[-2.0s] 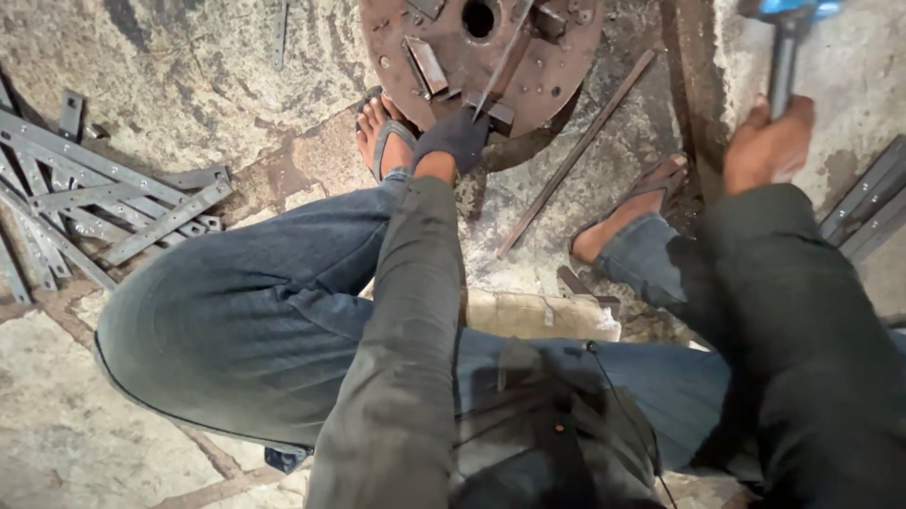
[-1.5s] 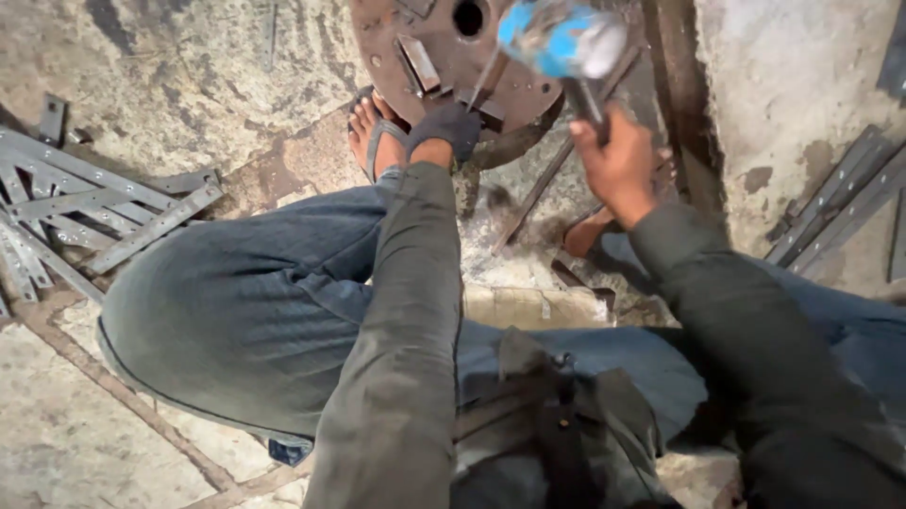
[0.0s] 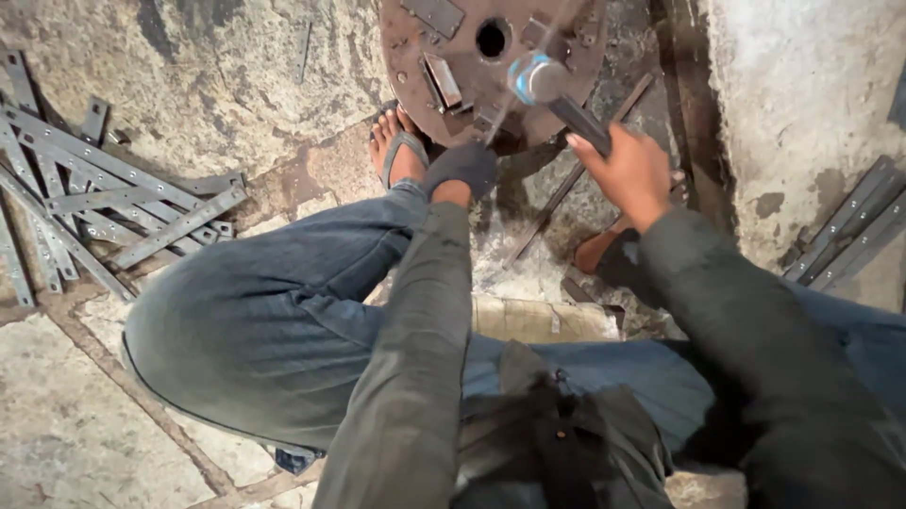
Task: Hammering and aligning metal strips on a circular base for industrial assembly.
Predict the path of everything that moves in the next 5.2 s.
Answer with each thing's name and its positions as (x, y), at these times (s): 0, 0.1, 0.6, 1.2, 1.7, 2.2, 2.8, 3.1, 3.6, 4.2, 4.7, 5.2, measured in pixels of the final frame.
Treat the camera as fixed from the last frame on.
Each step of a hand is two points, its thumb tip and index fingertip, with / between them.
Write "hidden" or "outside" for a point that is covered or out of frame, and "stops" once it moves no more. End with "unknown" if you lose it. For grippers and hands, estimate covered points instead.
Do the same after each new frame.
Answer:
blue-headed hammer: (569, 110) (568, 113) (596, 87) (611, 72) (714, 44) (786, 52) outside stops
grey perforated metal strip: (510, 102) (501, 114) (505, 85) (513, 85) (533, 51) (556, 47) outside outside outside outside outside outside
rusty square metal bar: (575, 173) (575, 173) (575, 173) (575, 173) (575, 173) (575, 173) (575, 173) (575, 173) (604, 142) (759, 115) (777, 123) (764, 55)
left hand: (490, 154)/(484, 157) (488, 151)/(478, 153) (483, 153)/(478, 159) (474, 172)/(465, 179) (510, 151)/(500, 165) (581, 157)/(569, 174) (765, 224)/(763, 234) (626, 204)/(601, 188) (632, 188)/(610, 183) outside outside outside
right hand: (570, 141)/(602, 145) (568, 141)/(608, 145) (583, 113)/(614, 117) (594, 96)/(614, 101) (692, 78)/(736, 88) (745, 72)/(774, 47) outside outside outside outside outside outside

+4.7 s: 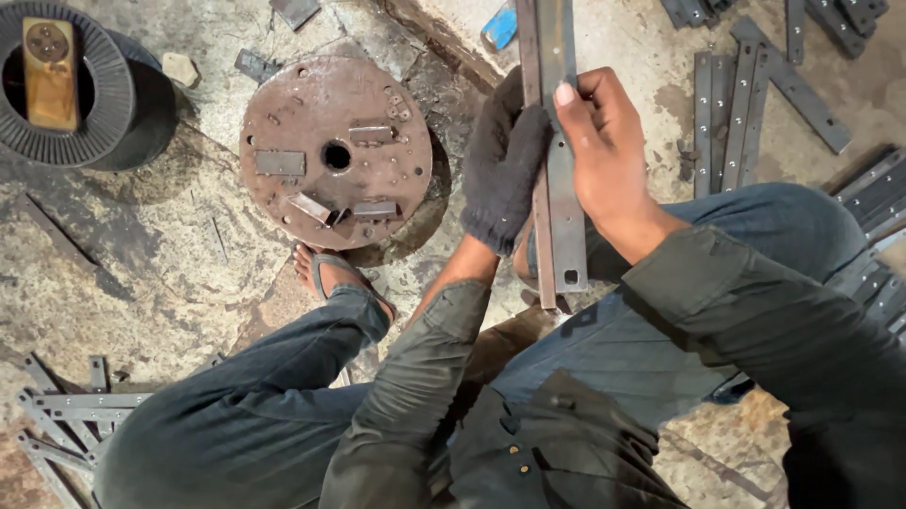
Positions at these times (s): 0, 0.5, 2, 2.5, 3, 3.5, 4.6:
grey perforated metal strip: (561, 106) (544, 84) (560, 107) (563, 108) (554, 76) (554, 98) (562, 101)
rusty square metal bar: (537, 120) (494, 85) (533, 129) (537, 133) (513, 85) (521, 82) (543, 108)
left hand: (535, 114)/(529, 71) (521, 110)/(514, 76) (537, 103)/(538, 73) (528, 99)/(530, 72) (515, 107)/(511, 80) (518, 100)/(536, 85) (529, 96)/(531, 74)
right hand: (564, 92)/(566, 110) (542, 91)/(554, 93) (557, 100)/(565, 112) (562, 97)/(566, 114) (551, 91)/(557, 90) (550, 104)/(553, 107) (557, 98)/(559, 107)

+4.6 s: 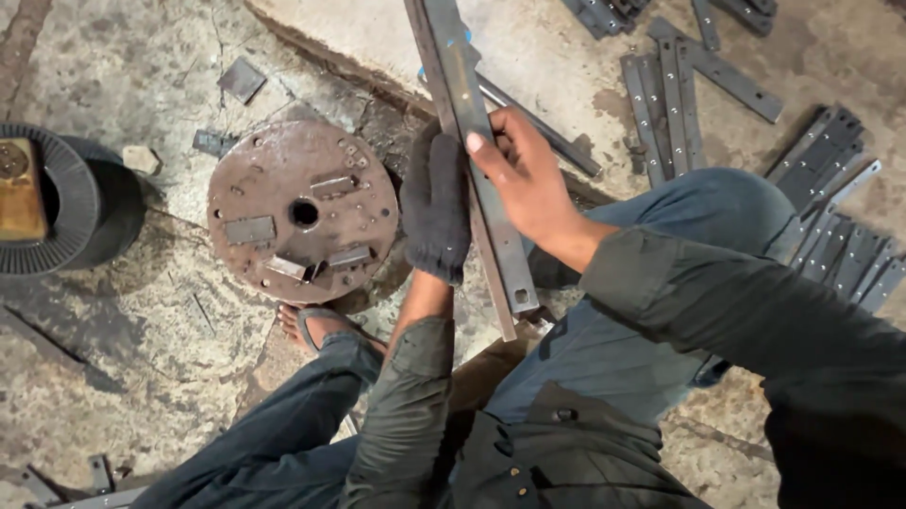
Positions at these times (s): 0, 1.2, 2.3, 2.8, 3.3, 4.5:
blue-headed hammer: (504, 99) (504, 99) (504, 99) (504, 99) (504, 99) (332, 248)
grey perforated metal strip: (478, 141) (479, 151) (463, 172) (371, 228) (336, 249) (344, 262)
rusty square metal bar: (459, 153) (463, 173) (457, 224) (423, 248) stops
left hand: (446, 143)/(447, 122) (446, 148)/(451, 126) (453, 243)/(444, 243) (376, 261)/(395, 259) (358, 299)/(354, 298) (357, 299)/(357, 304)
right hand: (472, 141)/(478, 147) (473, 146)/(479, 152) (460, 180)/(473, 175) (372, 238)/(382, 229) (426, 156)/(424, 124) (371, 246)/(389, 224)

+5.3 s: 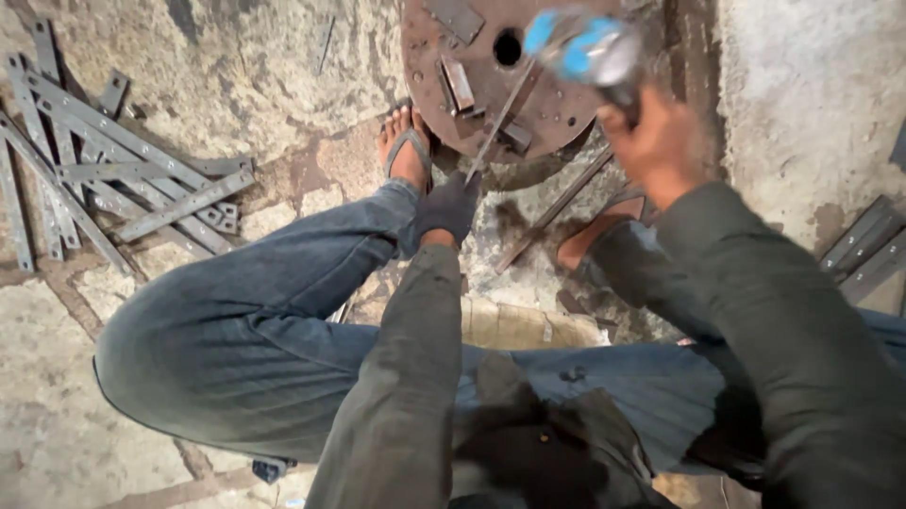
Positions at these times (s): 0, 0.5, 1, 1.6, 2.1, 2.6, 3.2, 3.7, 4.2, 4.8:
blue-headed hammer: (617, 88) (611, 85) (575, 123) (597, 85) (663, 56) (797, 91) outside stops
grey perforated metal strip: (510, 102) (523, 84) (537, 65) (519, 99) (516, 97) (548, 78) (900, 169) outside (834, 187) (818, 187)
rusty square metal bar: (572, 192) (572, 192) (572, 192) (572, 192) (572, 192) (572, 192) (572, 192) (589, 168) (691, 155) (778, 183)
left hand: (478, 175)/(463, 183) (490, 152)/(476, 159) (501, 137)/(487, 140) (486, 171)/(468, 172) (490, 170)/(473, 176) (527, 167)/(502, 165) (679, 199)/(648, 194) (566, 202)/(553, 193) (700, 173)/(699, 141) (806, 180)/(815, 117)
right hand: (598, 107)/(628, 83) (595, 110)/(624, 106) (571, 142)/(609, 140) (585, 103)/(621, 108) (647, 81)/(682, 94) (780, 119)/(814, 93) (855, 190)/(834, 190) outside/(851, 226) (838, 179)/(821, 197) (825, 175)/(809, 190)

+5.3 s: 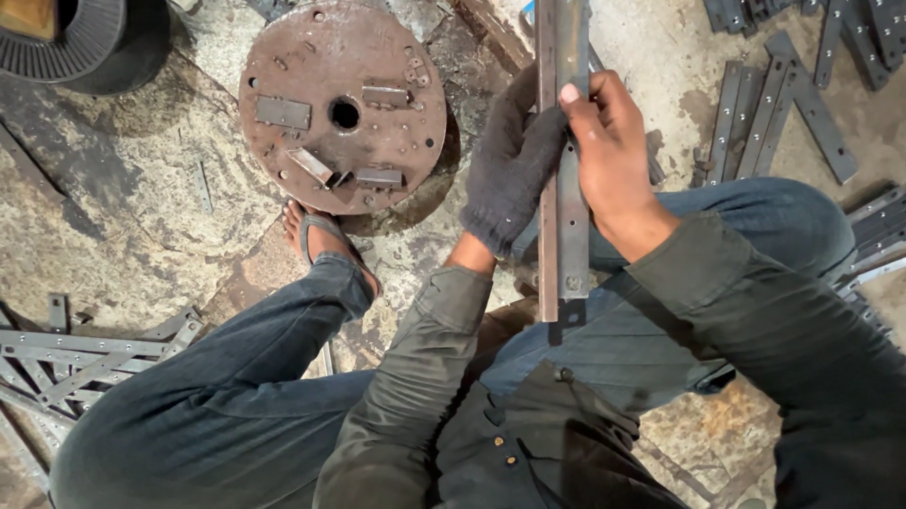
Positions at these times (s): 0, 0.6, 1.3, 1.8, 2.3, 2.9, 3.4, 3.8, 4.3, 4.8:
grey perforated metal strip: (572, 107) (571, 112) (604, 87) (565, 104) (570, 102) (569, 105) (570, 102) (555, 106) (548, 109) (548, 113)
rusty square metal bar: (546, 124) (545, 128) (526, 131) (540, 126) stops
left hand: (556, 117)/(541, 65) (545, 107)/(542, 65) (520, 106)/(514, 62) (534, 109)/(530, 61) (544, 111)/(531, 66) (543, 110)/(533, 63) (538, 107)/(527, 59) (545, 114)/(528, 58) (526, 107)/(520, 56) (521, 103)/(522, 59)
right hand: (570, 92)/(570, 110) (563, 99)/(562, 109) (644, 62)/(584, 46) (568, 94)/(568, 100) (572, 95)/(570, 100) (569, 96)/(568, 99) (570, 95)/(570, 95) (564, 107)/(560, 95) (558, 110)/(555, 90) (563, 109)/(557, 88)

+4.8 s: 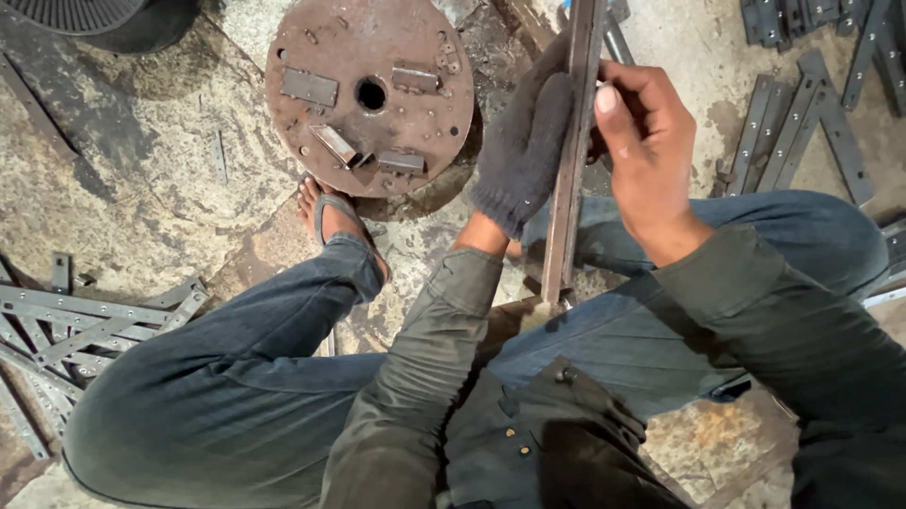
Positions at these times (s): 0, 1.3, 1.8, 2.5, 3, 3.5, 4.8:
blue-headed hammer: (619, 45) (619, 45) (619, 45) (619, 45) (619, 45) hidden (677, 55)
grey perforated metal strip: (586, 102) (584, 103) (581, 107) (591, 100) (572, 115) (551, 78) (565, 63)
rusty square metal bar: (572, 116) (571, 115) (571, 119) (544, 113) (495, 170) (545, 100) (545, 100)
left hand: (561, 89)/(563, 44) (557, 89)/(555, 45) (560, 89)/(554, 47) (551, 98)/(540, 60) (488, 201)/(480, 193) (556, 135)/(556, 131) (553, 88)/(544, 104)
right hand: (604, 98)/(598, 76) (593, 105)/(592, 66) (580, 107)/(587, 71) (581, 113)/(599, 64) (566, 124)/(585, 82) (565, 48)/(580, 50) (651, 51)/(667, 72)

